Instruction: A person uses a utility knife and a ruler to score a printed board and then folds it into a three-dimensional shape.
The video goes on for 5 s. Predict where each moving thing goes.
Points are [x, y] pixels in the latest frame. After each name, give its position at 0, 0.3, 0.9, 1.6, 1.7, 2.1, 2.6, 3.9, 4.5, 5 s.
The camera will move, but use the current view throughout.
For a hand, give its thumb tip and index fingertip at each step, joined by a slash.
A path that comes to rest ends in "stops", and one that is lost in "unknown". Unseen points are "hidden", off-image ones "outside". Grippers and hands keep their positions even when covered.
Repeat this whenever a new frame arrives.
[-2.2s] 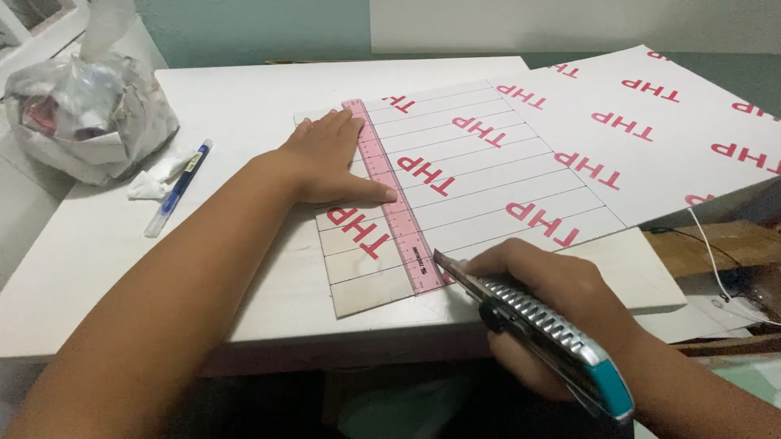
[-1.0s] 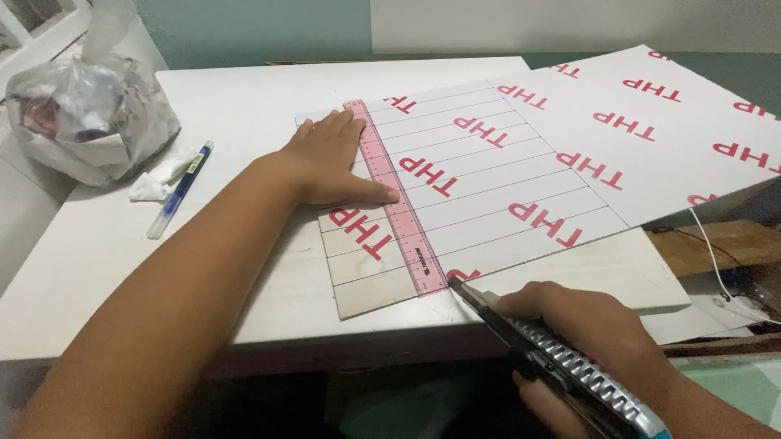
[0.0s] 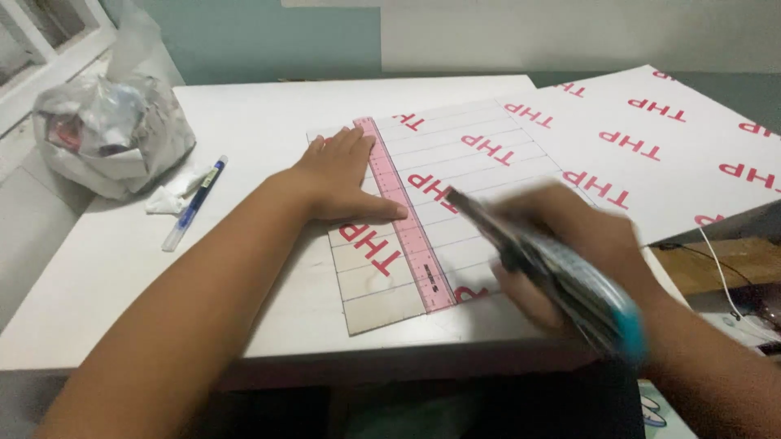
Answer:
silver and teal utility knife: [547, 271] [429, 129] [406, 123] [410, 123] [411, 123] [417, 122] [423, 143] [475, 218] [507, 271] [519, 304]
right hand: [501, 267]/[502, 216] [423, 148]/[412, 106] [398, 138]/[387, 102] [395, 137]/[386, 106] [396, 140]/[389, 108] [400, 144]/[390, 113] [409, 165]/[398, 132] [451, 227]/[433, 185] [471, 286]/[455, 234] [500, 320]/[467, 259]

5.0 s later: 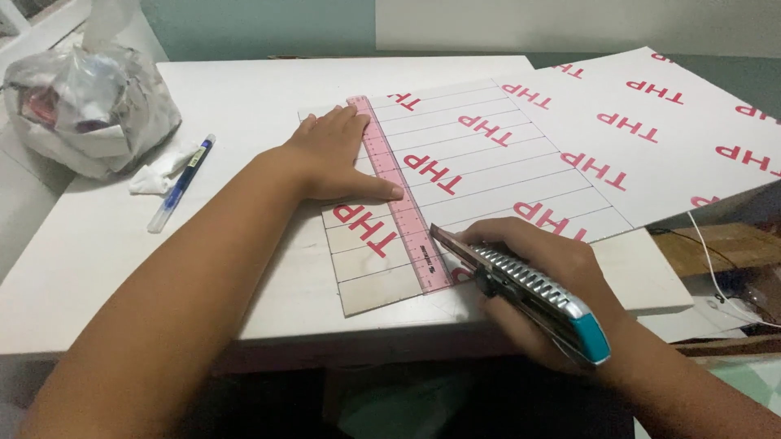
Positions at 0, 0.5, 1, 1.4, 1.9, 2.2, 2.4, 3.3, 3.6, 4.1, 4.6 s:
silver and teal utility knife: [522, 287] [542, 329] [559, 362] [583, 360] [444, 95] [399, 90] [404, 88] [408, 95] [413, 99] [421, 106] [439, 129]
right hand: [502, 303]/[469, 241] [504, 333]/[480, 273] [519, 367]/[496, 300] [531, 367]/[515, 304] [421, 116]/[416, 83] [386, 103]/[380, 70] [387, 98]/[383, 66] [392, 114]/[384, 84] [392, 123]/[382, 94] [400, 134]/[391, 103] [414, 161]/[403, 124]

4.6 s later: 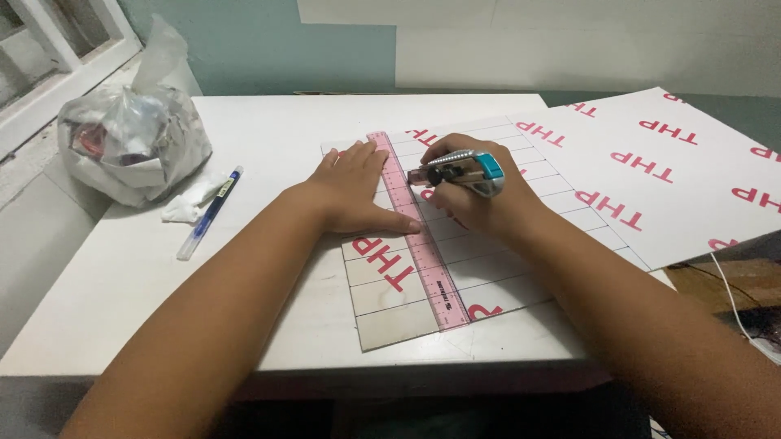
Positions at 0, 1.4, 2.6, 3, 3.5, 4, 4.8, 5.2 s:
silver and teal utility knife: [458, 169] [518, 271] [577, 388] [595, 400] [487, 158] [437, 135] [420, 146] [421, 146]
right hand: [433, 199]/[423, 164] [490, 289]/[465, 247] [527, 389]/[506, 324] [545, 414]/[520, 341] [450, 178]/[453, 140] [420, 139]/[418, 112] [414, 154]/[405, 119] [413, 161]/[403, 125]

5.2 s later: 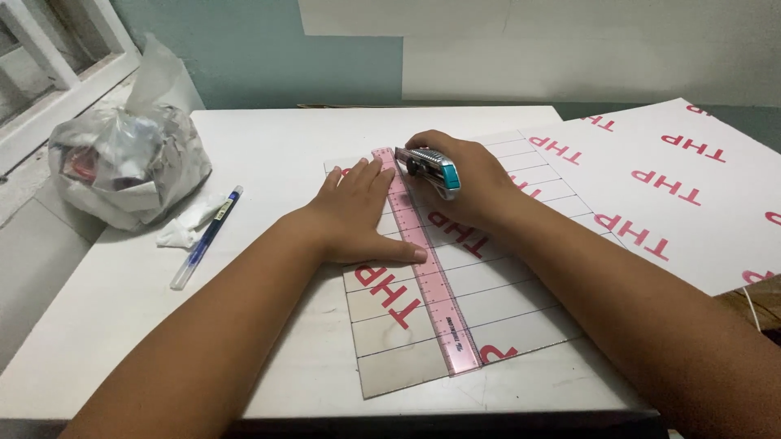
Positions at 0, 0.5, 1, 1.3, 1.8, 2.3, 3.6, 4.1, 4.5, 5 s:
silver and teal utility knife: [428, 166] [436, 170] [446, 179] [455, 194] [480, 224] [507, 266] [592, 417] outside [579, 269] [422, 155]
right hand: [420, 182]/[409, 143] [422, 188]/[409, 150] [425, 198]/[415, 160] [435, 218]/[423, 175] [452, 243]/[438, 195] [471, 281]/[453, 225] [531, 410]/[508, 341] outside/[521, 377] [516, 285]/[504, 227] [409, 172]/[408, 132]

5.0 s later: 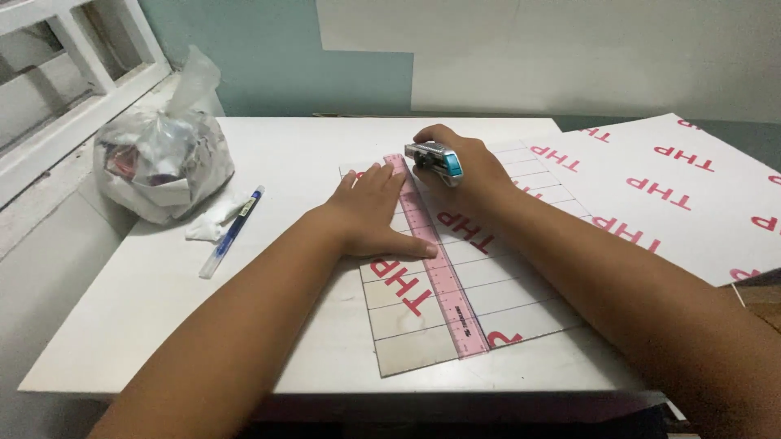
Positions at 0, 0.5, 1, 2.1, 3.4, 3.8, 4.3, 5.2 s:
silver and teal utility knife: [434, 159] [438, 157] [444, 154] [477, 198] [555, 307] [592, 356] [631, 391] [455, 175]
right hand: [422, 174]/[422, 137] [423, 171]/[420, 140] [422, 168]/[420, 142] [445, 223]/[441, 188] [508, 320]/[493, 278] [537, 361]/[511, 321] [555, 398]/[527, 343] [468, 194]/[446, 157]

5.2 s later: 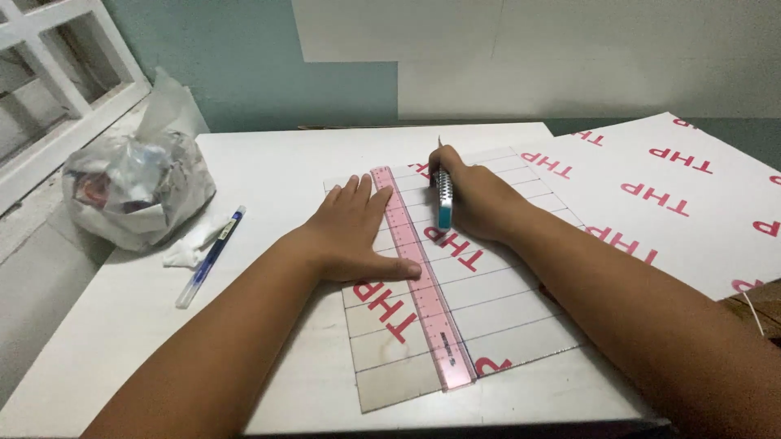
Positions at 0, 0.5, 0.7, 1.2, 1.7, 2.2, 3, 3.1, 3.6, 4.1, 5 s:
silver and teal utility knife: [443, 190] [443, 191] [444, 192] [429, 174] [364, 158] [422, 152] [429, 178] [426, 171] [413, 158] [423, 161] [428, 163]
pink plastic ruler: [417, 271] [402, 267] [347, 248] [305, 242] stops
left hand: [425, 276]/[388, 190] [412, 268]/[377, 194] [354, 255]/[316, 183] [433, 188]/[421, 165] [362, 206]/[345, 182] [430, 228]/[408, 156] [436, 206]/[423, 160] [431, 201]/[412, 151] [425, 204]/[399, 143] [436, 201]/[413, 139] [438, 210]/[416, 141]
right hand: [457, 210]/[432, 172] [453, 206]/[431, 175] [453, 207]/[428, 173] [437, 177]/[420, 155] [447, 182]/[451, 135] [398, 151]/[427, 216] [440, 150]/[441, 198] [439, 149]/[442, 182] [437, 164]/[427, 153] [435, 171]/[437, 167] [442, 162]/[441, 185]

